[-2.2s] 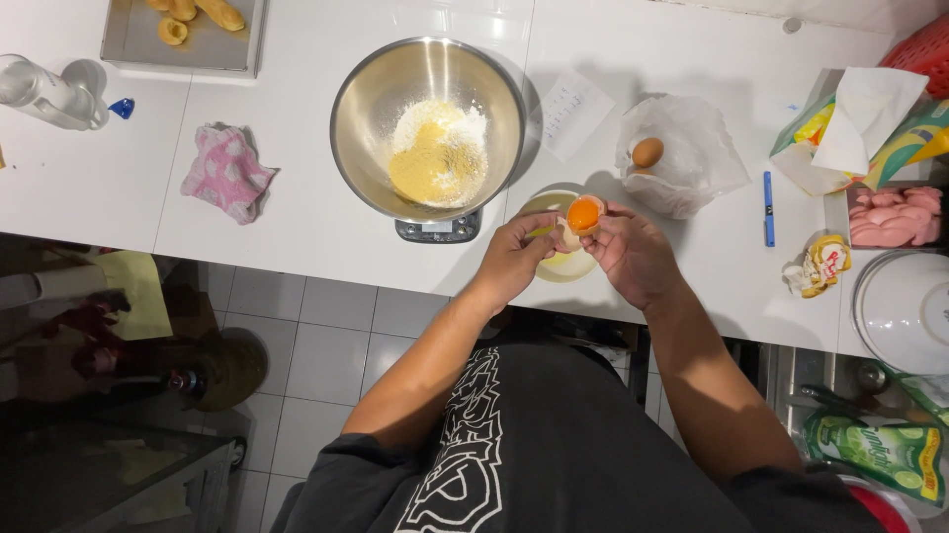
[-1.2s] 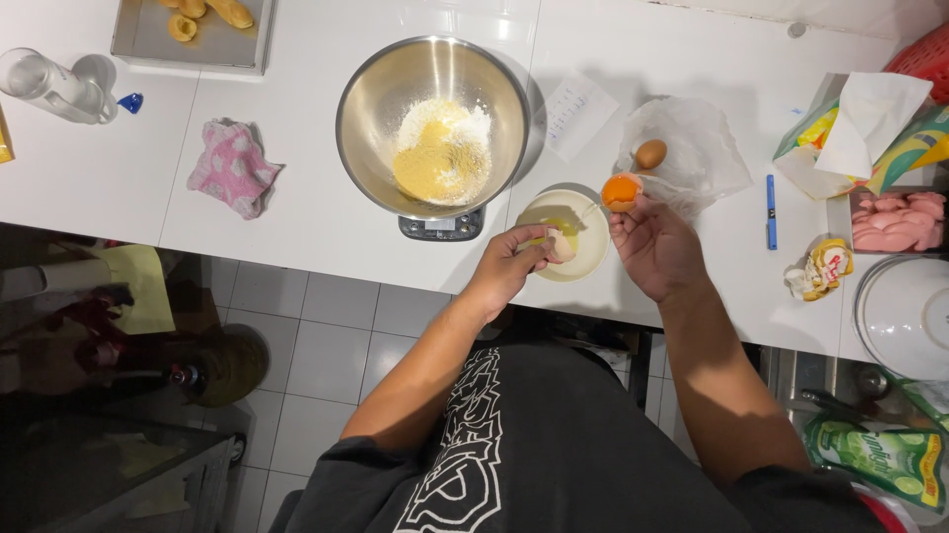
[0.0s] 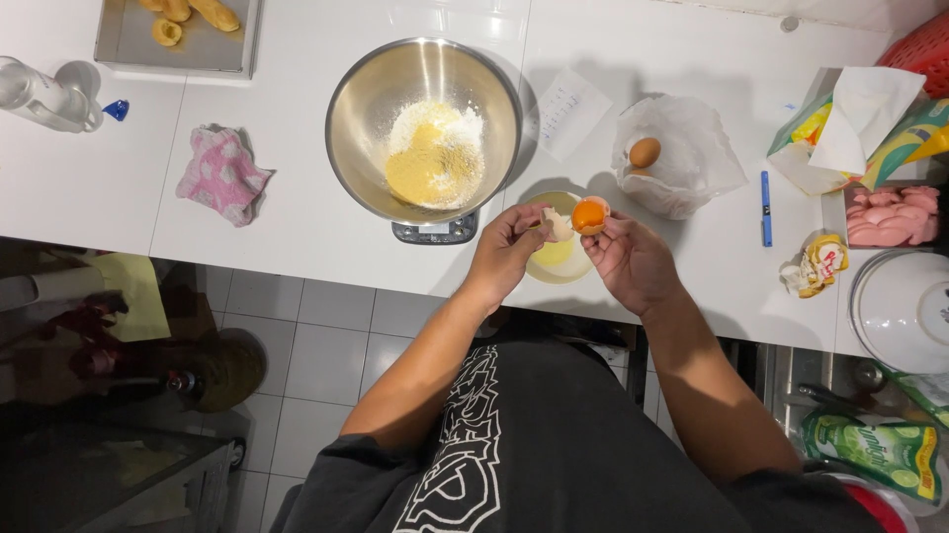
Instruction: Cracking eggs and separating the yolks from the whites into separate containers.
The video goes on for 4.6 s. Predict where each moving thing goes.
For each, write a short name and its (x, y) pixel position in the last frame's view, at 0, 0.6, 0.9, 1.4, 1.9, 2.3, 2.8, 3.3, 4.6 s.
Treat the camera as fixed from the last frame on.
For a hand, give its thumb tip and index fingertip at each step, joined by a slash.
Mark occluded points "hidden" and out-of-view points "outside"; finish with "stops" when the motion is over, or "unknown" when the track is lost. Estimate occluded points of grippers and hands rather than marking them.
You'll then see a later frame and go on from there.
eggshell half (yolk cup): (590, 216) (589, 220) (581, 219) (595, 208) (628, 193) (630, 208) (630, 204) (639, 224) (638, 225)
empty eggshell half: (556, 225) (561, 229) (560, 237) (559, 230) (551, 237) (562, 245) (529, 282) (526, 348) hidden
left hand: (547, 228)/(549, 205) (553, 229)/(560, 209) (561, 228)/(563, 211) (547, 230)/(555, 210) (543, 239)/(544, 223) (554, 243)/(556, 233) (519, 276)/(524, 264) (521, 351)/(522, 345) (509, 371)/(520, 391)
right hand: (612, 213)/(595, 204) (611, 215)/(595, 208) (600, 217)/(587, 209) (617, 209)/(597, 201) (655, 198)/(636, 196) (655, 209)/(637, 205) (654, 207)/(636, 192) (660, 230)/(642, 221) (655, 233)/(650, 225)

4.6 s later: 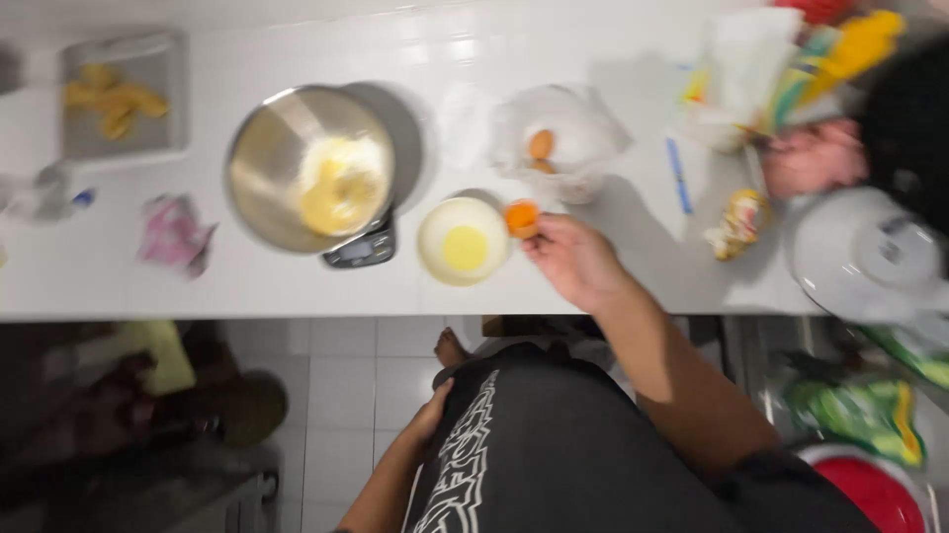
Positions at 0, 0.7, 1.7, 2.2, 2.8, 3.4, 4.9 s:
eggshell half (yolk cup): (522, 219) (501, 209) (493, 230) (463, 240) (458, 242) (478, 246) (452, 252)
left hand: (452, 378)/(474, 396) (348, 411)/(359, 414) (325, 394)/(328, 391) (468, 274)/(440, 210) (470, 256)/(459, 223) (493, 264)/(480, 228) (469, 266)/(450, 234)
right hand: (539, 224)/(535, 217) (516, 216)/(503, 193) (508, 219)/(501, 221) (477, 243)/(470, 233) (491, 261)/(493, 241) (572, 277)/(584, 243) (892, 255)/(923, 305)

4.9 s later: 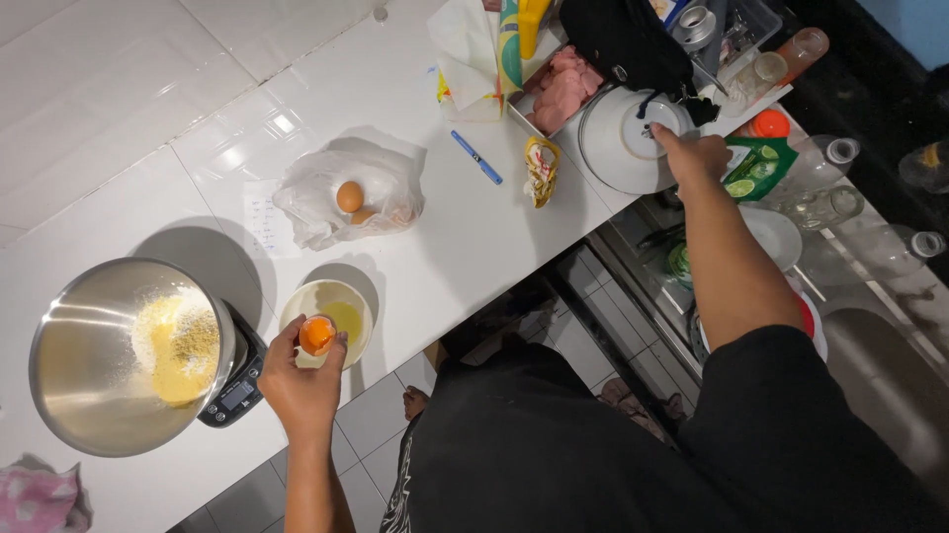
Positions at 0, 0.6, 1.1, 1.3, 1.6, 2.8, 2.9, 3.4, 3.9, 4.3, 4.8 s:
eggshell half (yolk cup): (316, 335) (316, 331) (315, 323) (310, 321) (303, 318) (302, 333) (303, 333) (298, 331) (293, 352) (286, 341) (275, 343)
white plate with floral pattern: (635, 139) (640, 140) (767, 173) (852, 231) outside (465, 248) stops
white paper tissue: (466, 41) (466, 41) (466, 41) (466, 41) (466, 41) (466, 41) (466, 41) (466, 41) (475, 13) (426, 217) (440, 225)
left hand: (339, 337)/(304, 321) (338, 334)/(302, 319) (337, 326)/(300, 307) (332, 324)/(293, 304) (325, 321)/(291, 304) (324, 336)/(287, 319) (325, 335)/(286, 320) (324, 331)/(281, 319) (316, 349)/(278, 343) (311, 338)/(266, 328) (298, 345)/(255, 328)
right hand: (655, 123)/(700, 144) (652, 119)/(689, 132) (785, 160)/(838, 177) unknown

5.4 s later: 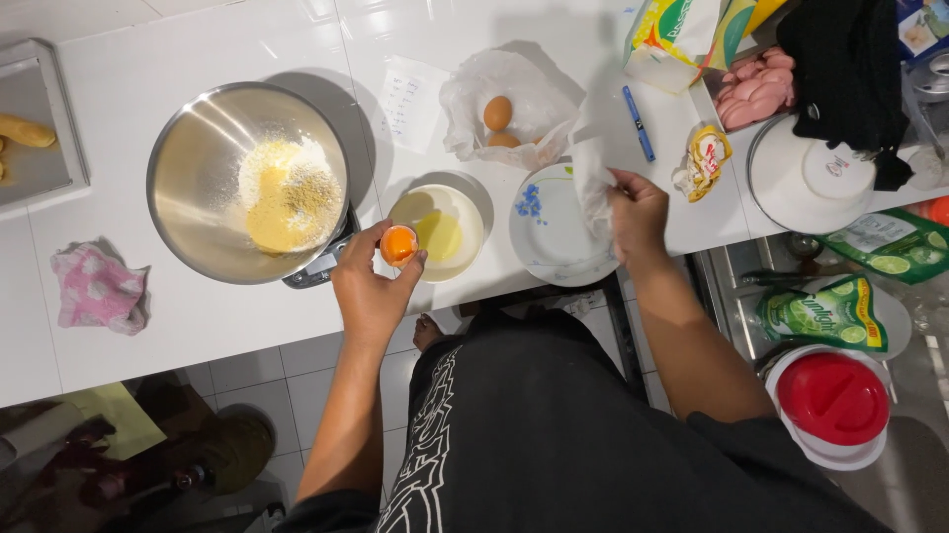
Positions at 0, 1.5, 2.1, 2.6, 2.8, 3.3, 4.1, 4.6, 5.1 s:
eggshell half (yolk cup): (397, 244) (408, 235) (413, 231) (412, 232) (411, 233) (403, 236) (397, 231) (402, 229) (403, 221)
white paper tissue: (593, 166) (561, 208) (575, 214) (591, 189) (583, 188) (583, 157) (548, 197) (547, 233) (591, 211)
left hand: (420, 255)/(387, 222) (427, 246)/(396, 213) (433, 243)/(403, 210) (434, 242)/(403, 210) (431, 245)/(400, 211) (425, 249)/(392, 215) (420, 244)/(388, 209) (423, 241)/(390, 207) (425, 233)/(391, 200)
right hand: (606, 190)/(602, 173) (575, 227)/(566, 216) (597, 238)/(591, 244) (598, 210)/(594, 203) (591, 211)/(586, 205) (583, 178)/(582, 172) (552, 202)/(544, 187) (549, 242)/(540, 235) (571, 253)/(580, 214)

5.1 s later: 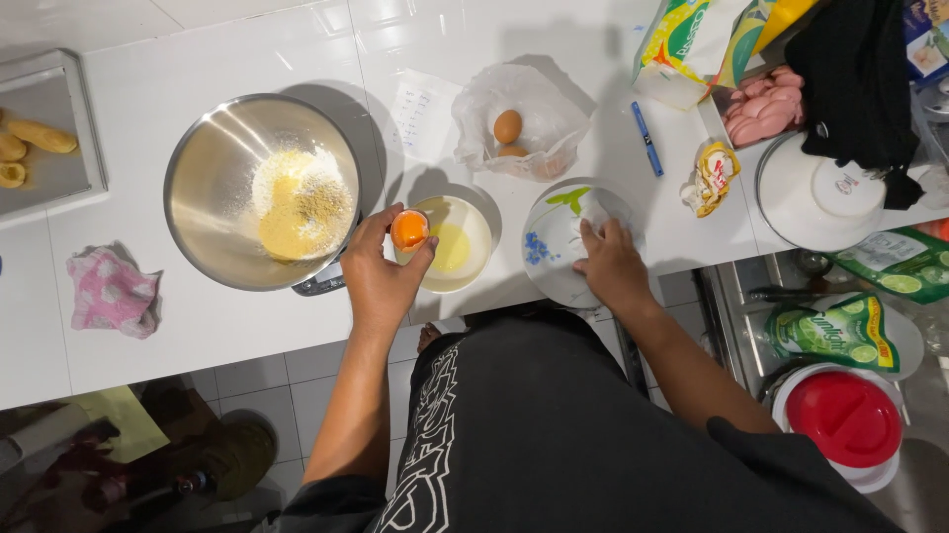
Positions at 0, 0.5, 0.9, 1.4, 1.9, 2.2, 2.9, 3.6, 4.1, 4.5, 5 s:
eggshell half (yolk cup): (409, 230) (411, 219) (412, 222) (421, 228) (516, 252) (562, 253) (581, 220) (616, 207) (634, 341) hidden hidden
white plate with floral pattern: (583, 243) (570, 226) stops
white paper tissue: (596, 222) (570, 209) (583, 176) (617, 213) (569, 303) (599, 298) hidden hidden (638, 385) (555, 333) (677, 287)
left hand: (431, 241)/(397, 208) (432, 232)/(400, 198) (432, 235)/(401, 202) (441, 242)/(411, 207) (533, 271)/(521, 223) (572, 272)/(558, 216) (418, 308)/(379, 269) (406, 305)/(369, 270) (421, 287)/(395, 250) (396, 309)/(371, 273) (382, 323)/(347, 293)
right hand: (575, 264)/(586, 225) (568, 228)/(572, 208) (587, 192)/(584, 175) (634, 211)/(637, 204) (531, 295)/(536, 216) (560, 279)/(562, 227) (575, 231)/(587, 204) (604, 217)/(629, 190) (632, 353)/(649, 338) (537, 311)/(567, 312) (689, 280)/(678, 277)

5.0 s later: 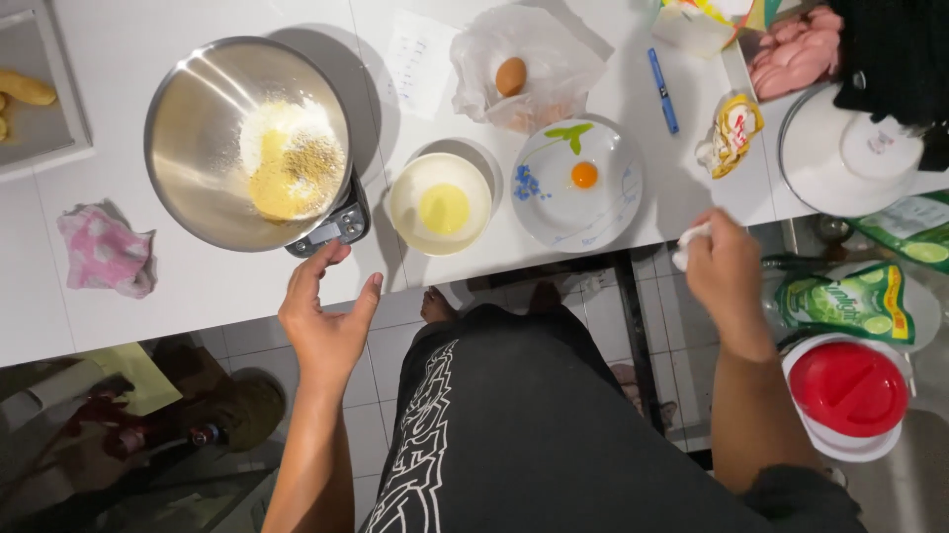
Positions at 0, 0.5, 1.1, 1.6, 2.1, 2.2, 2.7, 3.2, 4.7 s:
white plate with floral pattern: (577, 184) (577, 184) (577, 184) (577, 184) (577, 184) (577, 184) (594, 161) stops
white paper tissue: (690, 246) (640, 100) stops
whole brown egg: (510, 76) (509, 72) (513, 61) (699, 196) (535, 255) (510, 253) (521, 226) (495, 220) (428, 191)
left hand: (375, 276)/(337, 244) (326, 318)/(277, 298) (307, 319)/(257, 304) (390, 259)/(357, 224) (407, 282)/(382, 256) (394, 292)/(367, 266) (328, 287)/(298, 262) (324, 264)/(304, 236) (441, 208)/(426, 179)
right hand: (703, 239)/(692, 235) (527, 67)/(538, 66) (517, 82)/(534, 53) (673, 206)/(702, 174) (520, 271)/(533, 237) (497, 268)/(508, 236) (513, 233)/(532, 208) (493, 228)/(509, 207) (459, 188)/(452, 160)

